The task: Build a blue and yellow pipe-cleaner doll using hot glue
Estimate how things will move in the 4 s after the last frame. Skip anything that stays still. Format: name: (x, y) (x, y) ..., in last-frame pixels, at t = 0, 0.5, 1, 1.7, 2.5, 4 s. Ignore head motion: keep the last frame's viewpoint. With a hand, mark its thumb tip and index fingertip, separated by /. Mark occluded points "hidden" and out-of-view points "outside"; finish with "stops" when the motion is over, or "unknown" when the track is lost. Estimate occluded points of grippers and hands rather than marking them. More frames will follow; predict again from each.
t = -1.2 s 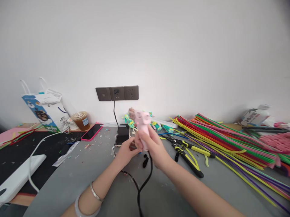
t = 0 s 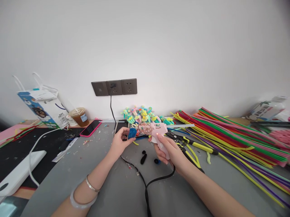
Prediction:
pink hot glue gun: (154, 130) (157, 130) (162, 126) (163, 126) (161, 125) (156, 129)
left hand: (136, 138)/(131, 133) (137, 137)/(132, 135) (134, 134)/(135, 131) (133, 131)/(135, 133) (137, 138)/(136, 133) (137, 136)/(137, 133)
right hand: (157, 133)/(150, 141) (160, 131)/(151, 140) (163, 129)/(166, 146) (163, 129)/(166, 145) (162, 129)/(159, 142) (159, 132)/(152, 142)

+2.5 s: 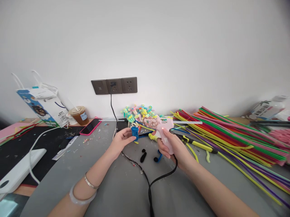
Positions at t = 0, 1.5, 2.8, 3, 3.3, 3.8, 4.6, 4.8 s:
pink hot glue gun: (161, 124) (157, 128) (158, 128) (157, 128) (154, 130) (152, 132) (155, 129) (154, 130)
left hand: (137, 136)/(136, 131) (137, 135)/(137, 131) (138, 139)/(132, 135) (139, 140)/(130, 136) (137, 139)/(130, 136) (136, 138)/(130, 136) (139, 139)/(132, 136) (138, 139)/(134, 136)
right hand: (162, 127)/(159, 140) (159, 131)/(152, 140) (159, 131)/(151, 139) (158, 131)/(150, 140) (157, 133)/(149, 142) (153, 136)/(148, 146) (157, 133)/(150, 142) (156, 133)/(149, 143)

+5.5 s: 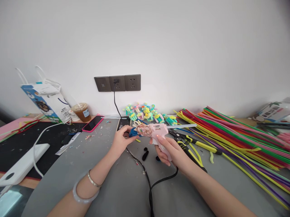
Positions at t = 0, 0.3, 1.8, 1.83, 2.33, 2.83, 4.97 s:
pink hot glue gun: (155, 131) (156, 130) (156, 131) (156, 131) (155, 131) (155, 131) (92, 148)
left hand: (139, 136)/(135, 133) (139, 136)/(134, 133) (137, 134)/(133, 133) (137, 134)/(133, 133) (136, 133)/(133, 132) (136, 133)/(132, 132) (142, 139)/(139, 139)
right hand: (157, 135)/(152, 144) (158, 134)/(153, 144) (157, 135)/(155, 147) (157, 135)/(155, 147) (157, 136)/(156, 148) (156, 137)/(156, 149) (98, 152)/(98, 143)

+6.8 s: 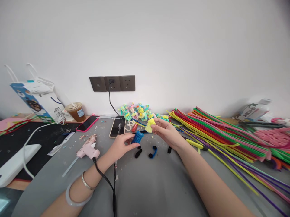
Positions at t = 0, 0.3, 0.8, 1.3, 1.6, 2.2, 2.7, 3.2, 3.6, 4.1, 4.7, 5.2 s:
yellow pipe-cleaner doll piece: (150, 125) (149, 126) (149, 126) (148, 127) (149, 125) (144, 128) stops
left hand: (140, 143)/(136, 144) (140, 143)/(137, 141) (141, 144)/(139, 141) (140, 145)/(139, 141) (141, 145)/(139, 142) (141, 145)/(139, 141) (140, 145)/(138, 144) (140, 144)/(136, 146) (140, 145)/(135, 146) (140, 145)/(137, 146) (140, 144)/(139, 140) (140, 145)/(139, 139)
right hand: (150, 126)/(153, 123) (149, 127)/(150, 123) (147, 126)/(153, 124) (148, 127)/(150, 123) (149, 125)/(152, 123) (145, 128)/(147, 125) (144, 129)/(146, 126) (144, 128)/(145, 126) (143, 129)/(145, 127) (143, 131)/(145, 127) (142, 132)/(145, 129) (142, 132)/(145, 130)

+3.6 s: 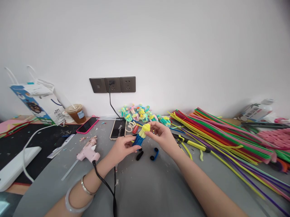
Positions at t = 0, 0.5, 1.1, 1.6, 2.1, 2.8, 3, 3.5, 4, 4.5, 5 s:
left hand: (141, 147)/(137, 148) (141, 147)/(138, 148) (142, 147)/(140, 142) (141, 147)/(140, 141) (142, 147)/(141, 143) (141, 148)/(141, 143) (141, 147)/(139, 142) (141, 147)/(136, 140) stops

